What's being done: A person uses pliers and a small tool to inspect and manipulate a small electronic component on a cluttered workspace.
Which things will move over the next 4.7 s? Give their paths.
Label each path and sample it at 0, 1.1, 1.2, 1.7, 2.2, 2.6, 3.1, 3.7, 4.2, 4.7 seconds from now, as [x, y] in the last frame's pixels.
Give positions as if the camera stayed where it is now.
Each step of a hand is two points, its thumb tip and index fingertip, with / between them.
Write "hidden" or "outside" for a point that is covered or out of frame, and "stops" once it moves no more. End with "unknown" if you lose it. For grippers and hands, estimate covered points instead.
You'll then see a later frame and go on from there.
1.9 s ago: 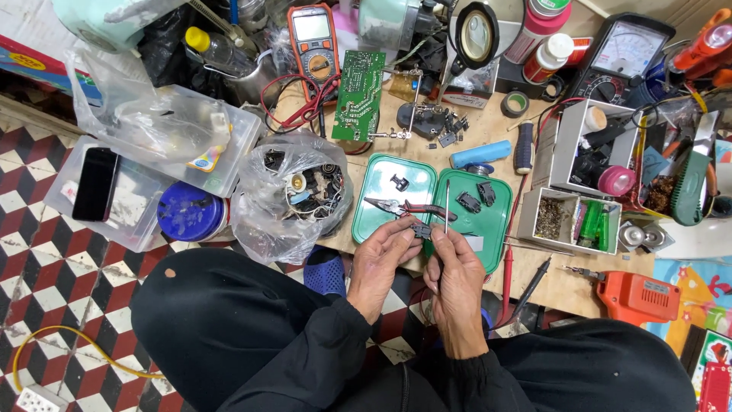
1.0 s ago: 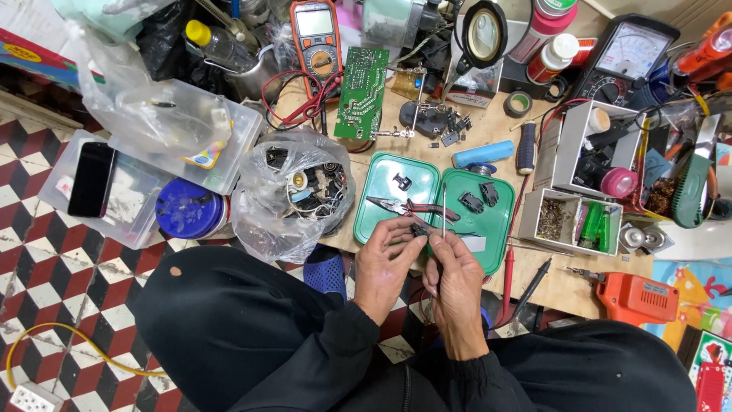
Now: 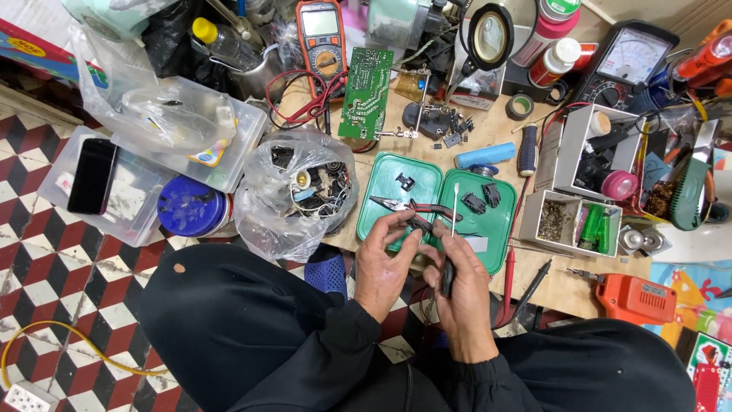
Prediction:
small black electronic component: [421, 224] [414, 231] [414, 231] [411, 254] [399, 228] [411, 234] stops
left hand: [418, 239]/[412, 215] [423, 241]/[417, 208] [424, 241]/[416, 208] [408, 253]/[409, 242] [403, 237]/[398, 213] [419, 241]/[411, 218] [417, 240]/[412, 222] [417, 240]/[413, 222] [418, 240]/[413, 223] [422, 245]/[414, 224]

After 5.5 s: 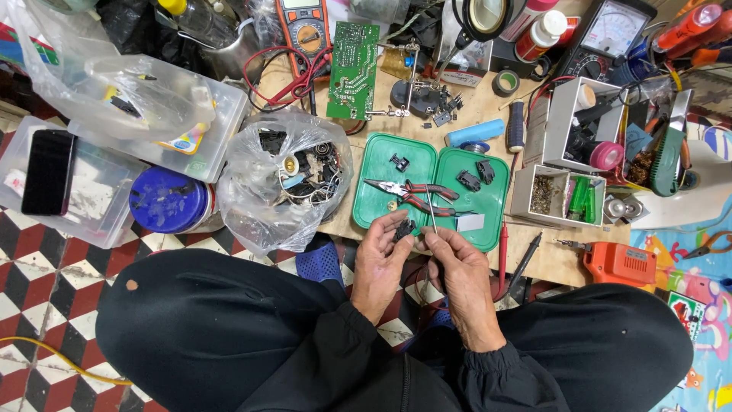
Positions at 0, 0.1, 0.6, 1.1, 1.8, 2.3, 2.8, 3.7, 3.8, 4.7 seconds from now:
thin screwdriver with dark handle: [436, 235] [436, 235] [442, 251] [437, 257] stops
right hand: [433, 236]/[424, 230] [440, 232]/[425, 230] [446, 255]/[435, 243] [441, 265]/[434, 253] [442, 266]/[432, 256] [441, 266]/[427, 258] stops

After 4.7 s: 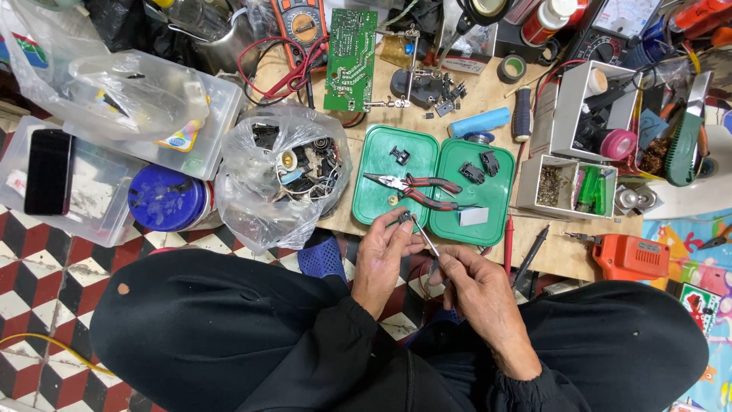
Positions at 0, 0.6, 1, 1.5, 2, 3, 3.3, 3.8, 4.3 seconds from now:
right hand: [446, 260]/[431, 257] [444, 260]/[428, 257] [444, 261]/[430, 255] [447, 261]/[433, 253] [446, 263]/[434, 254] [448, 266]/[441, 248] stops

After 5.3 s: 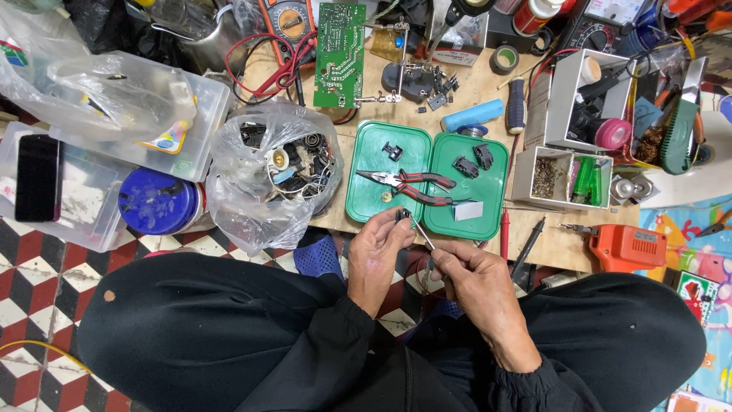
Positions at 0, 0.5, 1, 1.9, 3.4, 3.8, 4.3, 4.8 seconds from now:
small black electronic component: [403, 215] [404, 215] [407, 218] [409, 217] [419, 227] [416, 224] [417, 232] [416, 233]
thin screwdriver with dark handle: [435, 251] [434, 251] [435, 251] [437, 251] [448, 229] [440, 239] [431, 242] [430, 240]
left hand: [404, 229]/[402, 212] [406, 229]/[405, 213] [411, 232]/[408, 215] [410, 230]/[409, 213] [409, 226]/[419, 218] [412, 229]/[416, 211] [413, 237]/[412, 213] [419, 242]/[416, 222]
right hand: [439, 255]/[425, 249] [440, 256]/[426, 250] [442, 256]/[426, 247] [442, 255]/[427, 243] [436, 223]/[433, 217] [426, 237]/[427, 218] [402, 254]/[418, 218] [407, 248]/[419, 212]

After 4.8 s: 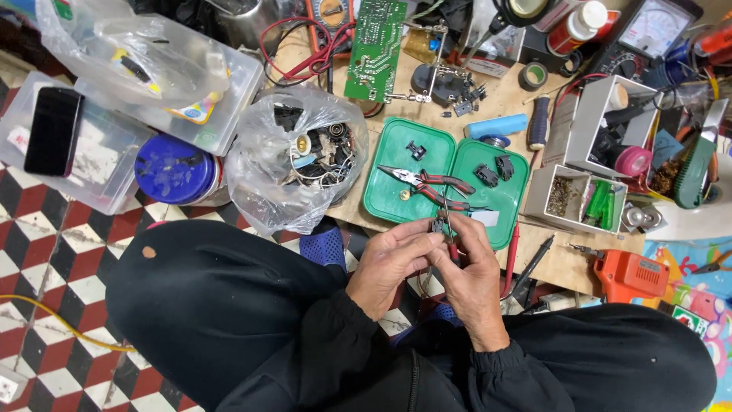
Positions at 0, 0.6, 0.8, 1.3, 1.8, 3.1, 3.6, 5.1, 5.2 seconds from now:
right hand: [427, 243]/[443, 209] [420, 246]/[437, 216] [418, 250]/[435, 218] [415, 257]/[430, 222] [417, 255]/[436, 224] [420, 257]/[443, 224] [416, 254]/[439, 222] [413, 257]/[432, 234] [414, 257]/[436, 234]

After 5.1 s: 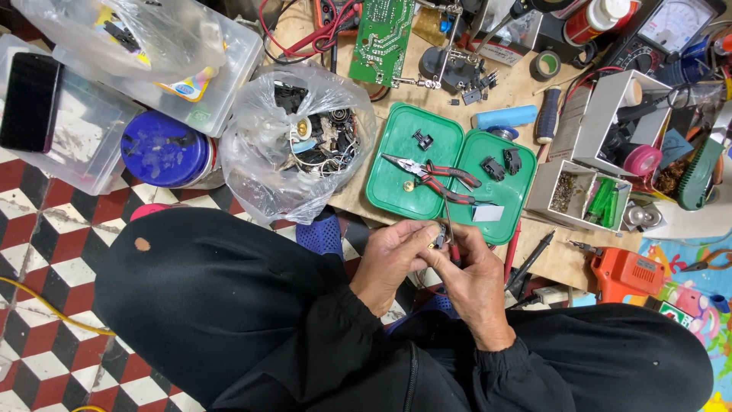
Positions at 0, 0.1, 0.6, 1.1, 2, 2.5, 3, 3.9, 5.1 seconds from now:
small black electronic component: [440, 237] [442, 237] [440, 239] [437, 231] [466, 220] [478, 210] [498, 208] [478, 203] [473, 206]
thin screwdriver with dark handle: [452, 238] [453, 238] [450, 238] [455, 237] [506, 239] [513, 239] [528, 241] [496, 221] [489, 225]
left hand: [436, 231]/[438, 226] [439, 230]/[440, 224] [436, 231]/[437, 226] [435, 222]/[440, 217] [451, 205]/[458, 203] [470, 188]/[477, 196] [487, 194]/[495, 187] [465, 197]/[470, 179] [457, 195]/[470, 186]
right hand: [417, 251]/[437, 229] [418, 252]/[441, 229] [417, 251]/[438, 228] [419, 250]/[440, 219] [492, 229]/[486, 213] [501, 226]/[498, 217] [512, 230]/[508, 224] [479, 222]/[496, 209] [467, 226]/[484, 206]

